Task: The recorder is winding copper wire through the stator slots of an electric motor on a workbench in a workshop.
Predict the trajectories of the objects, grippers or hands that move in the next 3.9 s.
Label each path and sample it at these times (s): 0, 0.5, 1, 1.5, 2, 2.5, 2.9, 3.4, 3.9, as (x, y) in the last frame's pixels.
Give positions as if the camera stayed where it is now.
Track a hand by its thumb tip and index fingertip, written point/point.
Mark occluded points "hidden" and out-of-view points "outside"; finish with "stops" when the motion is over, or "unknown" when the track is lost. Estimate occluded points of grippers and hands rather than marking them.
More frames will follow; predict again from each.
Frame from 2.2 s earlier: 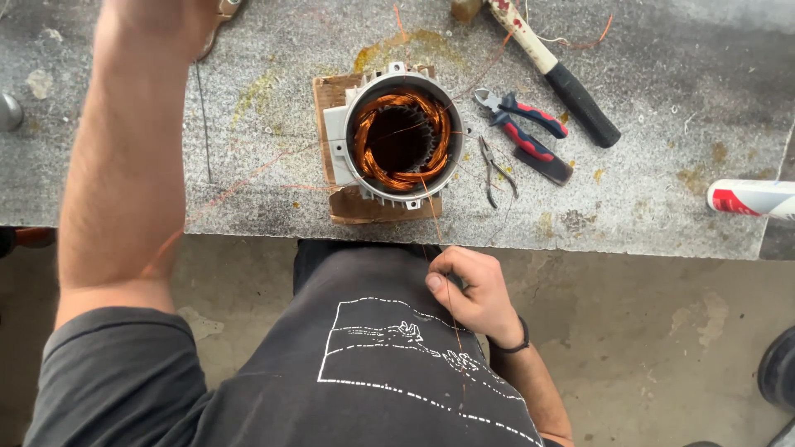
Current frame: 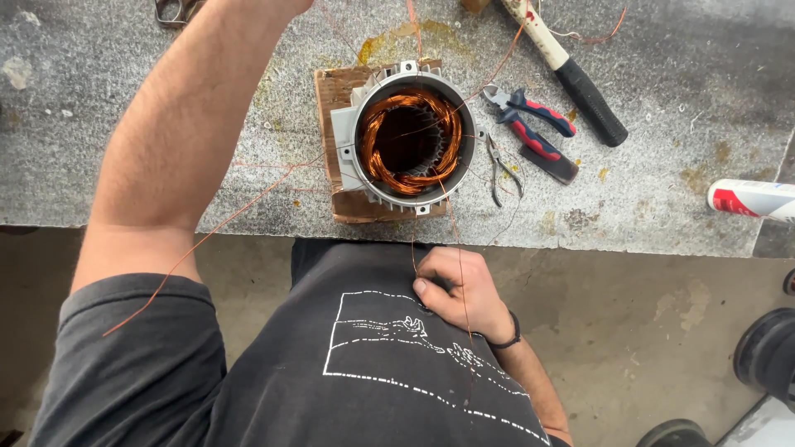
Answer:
thin copper wire strand: (414, 242) (415, 245) (414, 247) (390, 100) (444, 132) (486, 149) (428, 239) (506, 129) (460, 146)
right hand: (418, 285)/(423, 281) (416, 284)/(423, 280) (418, 282)/(425, 280) (419, 284)/(425, 281) (423, 284)/(430, 282) (423, 284)/(430, 282) (416, 286)/(424, 281) (436, 290)/(447, 286) (535, 249)/(551, 248)

